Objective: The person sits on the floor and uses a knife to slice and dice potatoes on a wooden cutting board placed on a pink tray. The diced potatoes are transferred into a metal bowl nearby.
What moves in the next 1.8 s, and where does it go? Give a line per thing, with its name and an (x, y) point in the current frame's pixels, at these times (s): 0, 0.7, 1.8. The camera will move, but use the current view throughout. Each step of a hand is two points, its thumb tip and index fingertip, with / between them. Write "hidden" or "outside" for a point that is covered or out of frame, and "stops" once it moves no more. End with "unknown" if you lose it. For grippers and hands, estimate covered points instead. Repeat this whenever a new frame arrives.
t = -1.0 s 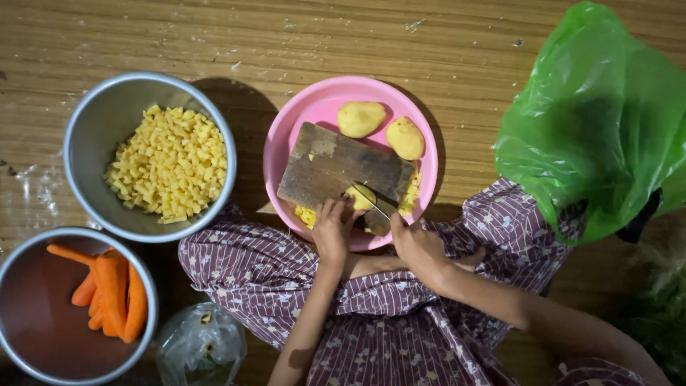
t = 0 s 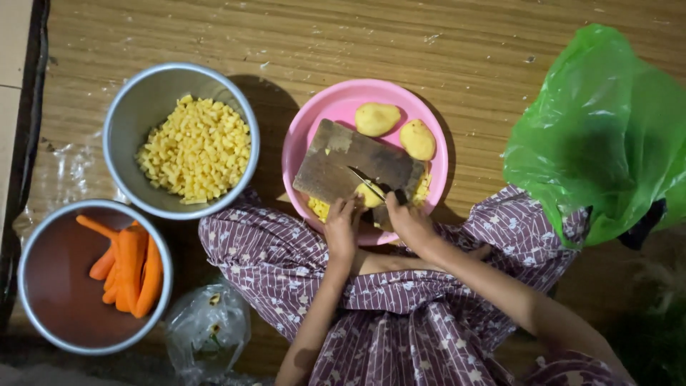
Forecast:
right hand: (392, 220)/(387, 215) (388, 224)/(388, 214) (379, 212)/(388, 215)

